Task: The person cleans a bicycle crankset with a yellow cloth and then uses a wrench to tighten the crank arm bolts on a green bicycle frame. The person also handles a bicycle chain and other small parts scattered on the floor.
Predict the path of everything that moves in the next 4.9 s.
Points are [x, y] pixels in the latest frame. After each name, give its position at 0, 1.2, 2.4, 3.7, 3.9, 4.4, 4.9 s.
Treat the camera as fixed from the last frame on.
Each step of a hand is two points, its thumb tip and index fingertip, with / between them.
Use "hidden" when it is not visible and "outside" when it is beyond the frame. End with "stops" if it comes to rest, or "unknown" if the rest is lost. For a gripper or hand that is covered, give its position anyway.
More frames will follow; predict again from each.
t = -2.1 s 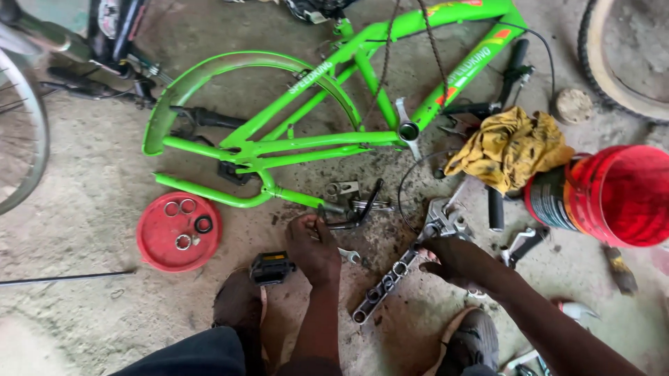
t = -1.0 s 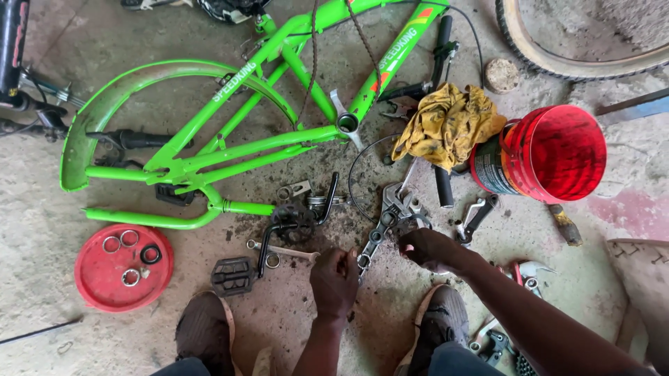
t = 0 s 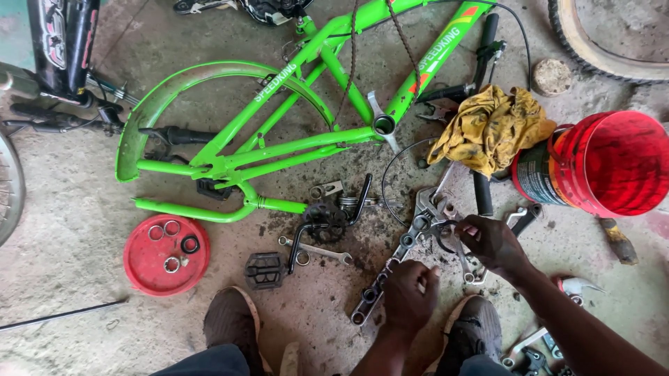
left hand: [434, 271]/[424, 287] [408, 263]/[392, 232] [391, 266]/[386, 248] [408, 268]/[387, 240] [405, 250]/[389, 232] [401, 226]/[404, 216] [351, 218]/[344, 207]
right hand: [460, 234]/[459, 234] [452, 265]/[463, 260] [459, 258]/[467, 252] [517, 247]/[511, 249] [563, 245]/[563, 253] [609, 268]/[609, 279] [570, 217]/[569, 220]

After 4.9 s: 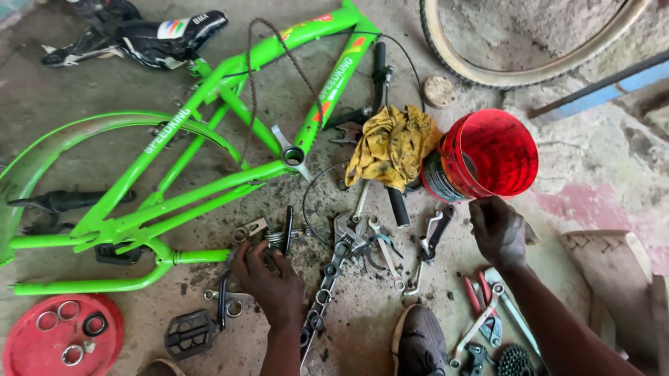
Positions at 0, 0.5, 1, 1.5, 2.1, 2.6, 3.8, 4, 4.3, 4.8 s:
red plastic bucket: [484, 157] [484, 157] [466, 181] [507, 134] [497, 97] [497, 117] stops
yellow cloth: [393, 146] [393, 146] [393, 146] [393, 146] [393, 146] [386, 142] [411, 114] stops
left hand: [278, 255]/[268, 244] [273, 253]/[264, 244] [316, 245]/[310, 232] [267, 252]/[258, 247] [235, 262]/[227, 254] [204, 281]/[191, 275] [155, 290]/[158, 285] [161, 284]/[173, 281] [166, 280]/[190, 276] [199, 276]/[196, 268]
right hand: [475, 209]/[475, 211] [458, 192]/[469, 191] [441, 223]/[439, 205] [482, 163]/[491, 134] [451, 118]/[476, 89] [410, 132]/[421, 117] [371, 211]/[364, 205] [357, 240]/[352, 237] [364, 247]/[358, 243] [371, 260]/[371, 249]

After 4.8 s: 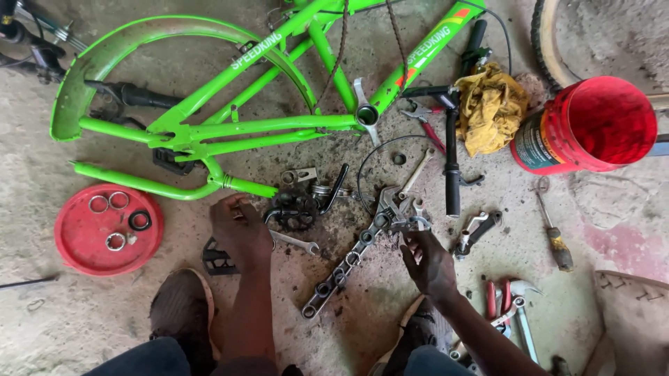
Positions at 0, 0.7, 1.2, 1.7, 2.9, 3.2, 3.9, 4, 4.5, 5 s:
yellow cloth: [490, 109] [490, 109] [490, 109] [643, 52] [482, 232] [453, 279] stops
black handlebar with stem: [452, 109] [452, 109] [452, 109] [452, 109] [452, 109] [475, 126] [576, 44] [626, 19] [517, 97] [457, 107]
green bicycle frame: [303, 71] [303, 71] [303, 71] [303, 71] [303, 71] [303, 71] [323, 65] [327, 68] [324, 60] [311, 57]
left hand: [246, 207]/[244, 199] [349, 210]/[351, 200] [202, 113]/[198, 97] [288, 74]/[296, 71] [346, 151]/[350, 141] [244, 134]/[227, 68] [202, 117]/[191, 91] [213, 118]/[205, 79] [213, 99]/[206, 55] [221, 144]/[224, 71]
right hand: [405, 246]/[408, 236] [380, 248]/[374, 201] [460, 167]/[475, 166] [598, 104]/[585, 109] [465, 203]/[476, 196] [445, 200]/[463, 201] [490, 152]/[496, 148] [514, 121]/[511, 123] [469, 175]/[466, 174] [436, 180]/[456, 171]

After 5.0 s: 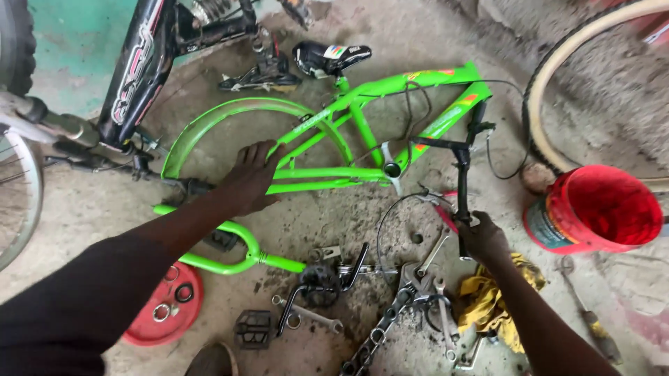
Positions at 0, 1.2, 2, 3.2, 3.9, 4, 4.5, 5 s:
black crankset with pedal: [318, 285] [332, 307] [331, 310] [329, 316] [321, 323] stops
black handlebar with stem: [463, 162] [415, 169] stops
green bicycle fork: [249, 255] [252, 239] [254, 236] [254, 236] [254, 236] [254, 236] [257, 225] [269, 222]
left hand: [276, 201]/[281, 146] [279, 245]/[283, 236] [308, 310]/[313, 297] [305, 314]/[310, 304] [246, 285]/[247, 275] [227, 271]/[219, 244] [218, 253]/[202, 228] [147, 250]/[152, 239]
right hand: [458, 226]/[476, 218] [370, 318]/[376, 302] [348, 284]/[341, 270] [344, 282]/[338, 277] [378, 268]/[366, 263] [376, 270]/[371, 280] [362, 282]/[359, 278] [381, 278]/[366, 276]

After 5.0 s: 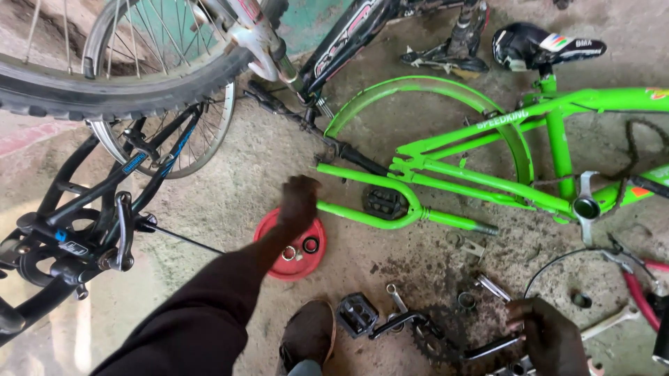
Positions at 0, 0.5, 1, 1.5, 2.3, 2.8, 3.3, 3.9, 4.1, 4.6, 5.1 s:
black crankset with pedal: [436, 334] [436, 334] [436, 334] [436, 334] [436, 334] [436, 334] [436, 334] [436, 334] [448, 333] [449, 329] [440, 313]
red lid holding metal rings: [291, 245] [295, 242] [311, 239] [327, 214] [298, 191] [329, 247] [321, 254] [322, 243] stops
left hand: [313, 196]/[319, 188] [286, 212]/[291, 204] [303, 208]/[307, 202] [308, 184]/[313, 178] [267, 170]/[272, 166] [316, 213]/[320, 209] [304, 228]/[311, 219] [403, 269]/[410, 260] [423, 325]/[434, 308] [428, 320]/[430, 312] [427, 304]/[427, 298]
right hand: [530, 326]/[512, 314] [523, 319]/[507, 308] [521, 322]/[504, 311] [520, 323]/[504, 314] [519, 323]/[502, 311] [518, 321]/[501, 311] [522, 296]/[518, 275] [552, 340]/[547, 340] [588, 350]/[587, 347] outside outside/[620, 371]

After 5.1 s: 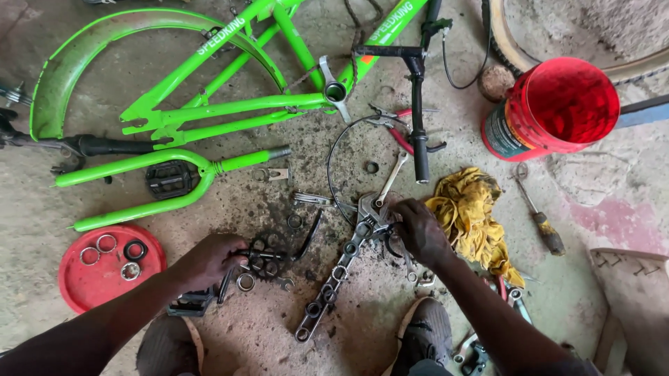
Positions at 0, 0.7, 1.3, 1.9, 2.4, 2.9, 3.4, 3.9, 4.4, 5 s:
dark bearing ring: [363, 230] [363, 230] [363, 230] [363, 230] [363, 230] [363, 230] [363, 230] [362, 229] [357, 234] [369, 249]
left hand: [243, 259]/[241, 254] [239, 253]/[235, 250] [235, 255]/[233, 251] [238, 260]/[234, 256] [238, 257]/[236, 253] [232, 258]/[228, 256] stops
right hand: [393, 225]/[391, 210] [383, 232]/[387, 207] [386, 229]/[391, 205] [392, 220]/[393, 204] [365, 234]/[375, 233] [375, 227]/[369, 226] [370, 240]/[365, 230] [368, 230]/[359, 221] [371, 228]/[356, 223] [369, 261]/[370, 246]

